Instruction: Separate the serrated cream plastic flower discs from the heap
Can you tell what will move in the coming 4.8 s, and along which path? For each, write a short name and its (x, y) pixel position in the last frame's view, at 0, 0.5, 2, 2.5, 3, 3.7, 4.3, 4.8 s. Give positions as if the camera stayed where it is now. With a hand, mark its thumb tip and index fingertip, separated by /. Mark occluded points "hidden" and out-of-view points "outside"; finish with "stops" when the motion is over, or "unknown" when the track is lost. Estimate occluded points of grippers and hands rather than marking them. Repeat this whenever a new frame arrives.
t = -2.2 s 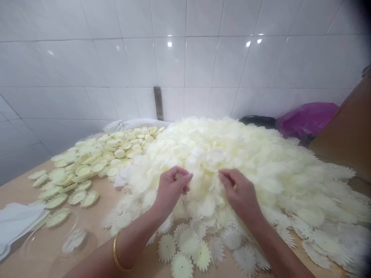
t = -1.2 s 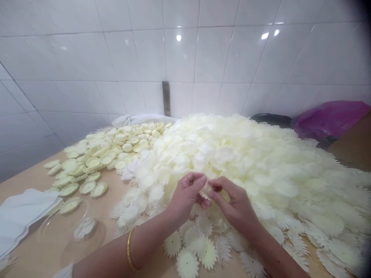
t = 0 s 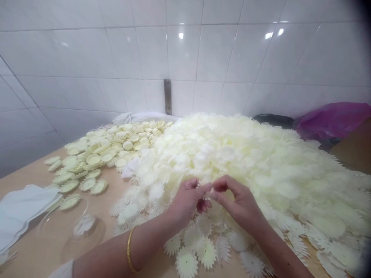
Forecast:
small stack of serrated cream flower discs: (208, 194) (209, 187) (209, 189) (206, 190) (202, 187) (206, 188) (204, 196) (209, 189)
left hand: (212, 183)/(204, 192) (217, 188)/(213, 192) (206, 178)/(212, 201) (214, 192)/(207, 199) (206, 189)/(206, 179) (212, 185)/(204, 192) (208, 178)/(207, 194) (216, 189)/(206, 193)
right hand: (214, 189)/(216, 192) (218, 182)/(221, 192) (212, 191)/(216, 197) (238, 170)/(238, 182) (224, 180)/(221, 186) (230, 185)/(220, 178) (210, 192)/(209, 193) (218, 183)/(217, 190)

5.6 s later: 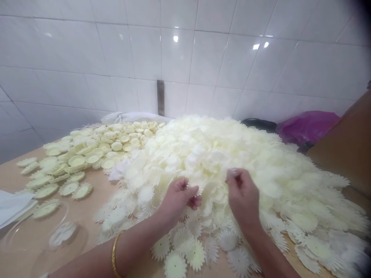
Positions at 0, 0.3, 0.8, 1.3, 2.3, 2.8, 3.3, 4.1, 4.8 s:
small stack of serrated cream flower discs: (194, 194) (194, 189) (195, 190) (201, 192) (197, 191) (193, 198) (200, 186) (196, 195) (193, 200)
left hand: (202, 188)/(191, 191) (201, 186)/(195, 193) (198, 181)/(192, 186) (206, 189)/(204, 197) (204, 188)/(203, 187) (199, 188)/(205, 190) (202, 187)/(197, 192) (200, 193)/(199, 183) (203, 187)/(197, 193)
right hand: (231, 174)/(228, 177) (220, 185)/(213, 177) (206, 191)/(204, 190) (205, 189)/(205, 197) (210, 186)/(211, 196) (216, 183)/(210, 184) (217, 188)/(206, 180) (225, 175)/(229, 183) (200, 196)/(200, 198)

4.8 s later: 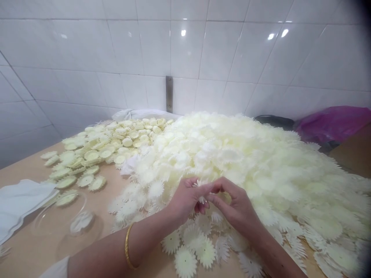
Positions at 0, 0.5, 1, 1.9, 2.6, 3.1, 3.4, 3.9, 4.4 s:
small stack of serrated cream flower discs: (203, 197) (209, 190) (213, 192) (205, 187) (205, 197) (213, 190) (214, 188) (206, 189) (202, 188)
left hand: (214, 184)/(207, 190) (214, 183)/(212, 191) (216, 185)/(208, 196) (211, 181)/(206, 180) (211, 181)/(203, 195) (217, 187)/(206, 191) (215, 185)/(205, 190) (211, 182)/(203, 189) (210, 180)/(197, 190)
right hand: (211, 193)/(210, 195) (218, 184)/(221, 196) (232, 174)/(235, 188) (229, 177)/(230, 178) (210, 193)/(209, 187) (219, 183)/(223, 194) (227, 177)/(229, 189) (242, 170)/(242, 181) (236, 173)/(239, 180)

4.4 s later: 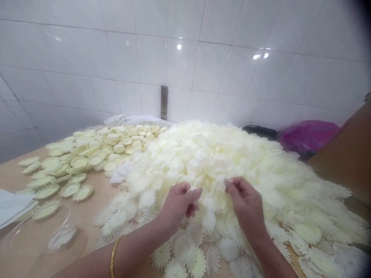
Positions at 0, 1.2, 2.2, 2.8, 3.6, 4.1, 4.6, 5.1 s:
small stack of serrated cream flower discs: (194, 197) (208, 199) (195, 197) (196, 199) (197, 193) (198, 194) (200, 195) (191, 192)
left hand: (202, 189)/(189, 199) (211, 199)/(201, 206) (203, 191)/(191, 200) (204, 191)/(197, 204) (201, 188)/(194, 199) (195, 179)/(193, 191) (201, 189)/(195, 201) (198, 185)/(185, 194)
right hand: (226, 181)/(229, 188) (225, 182)/(223, 198) (225, 182)/(229, 194) (202, 201)/(202, 202) (234, 177)/(233, 188) (217, 189)/(214, 193) (212, 196)/(208, 190) (195, 193)/(196, 193)

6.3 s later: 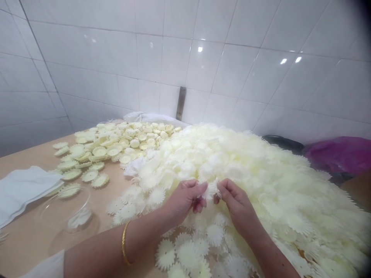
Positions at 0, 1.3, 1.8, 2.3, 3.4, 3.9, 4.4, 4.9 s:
small stack of serrated cream flower discs: (209, 191) (210, 194) (211, 195) (204, 193) (199, 189) (211, 194) (210, 192) (206, 192)
left hand: (207, 182)/(201, 194) (209, 188)/(208, 194) (214, 194)/(209, 201) (210, 191)/(199, 196) (205, 189)/(204, 183) (212, 190)/(210, 198) (211, 189)/(206, 199) (211, 191)/(201, 198)
right hand: (220, 183)/(221, 197) (216, 191)/(216, 199) (214, 191)/(219, 204) (210, 195)/(210, 197) (225, 185)/(226, 195) (219, 199)/(210, 198) (219, 190)/(214, 187) (212, 194)/(212, 198)

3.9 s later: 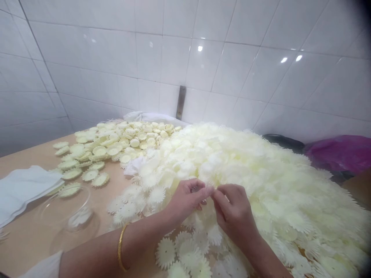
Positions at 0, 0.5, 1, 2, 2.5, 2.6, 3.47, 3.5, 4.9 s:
large heap of loose cream flower discs: (243, 184) (243, 184) (243, 184) (243, 184) (243, 184) (238, 192) (232, 175) (233, 175) (230, 171)
left hand: (212, 188)/(210, 196) (211, 187)/(206, 198) (211, 190)/(201, 197) (212, 184)/(200, 197) (216, 200)/(221, 175) (216, 209)/(225, 180) (211, 178)/(213, 160) (211, 179)/(213, 160) unknown
right hand: (219, 197)/(210, 196) (219, 188)/(214, 186) (212, 193)/(212, 196) (240, 180)/(238, 189) (256, 196)/(264, 176) (245, 200)/(255, 179) (237, 176)/(246, 164) (237, 177)/(246, 165) unknown

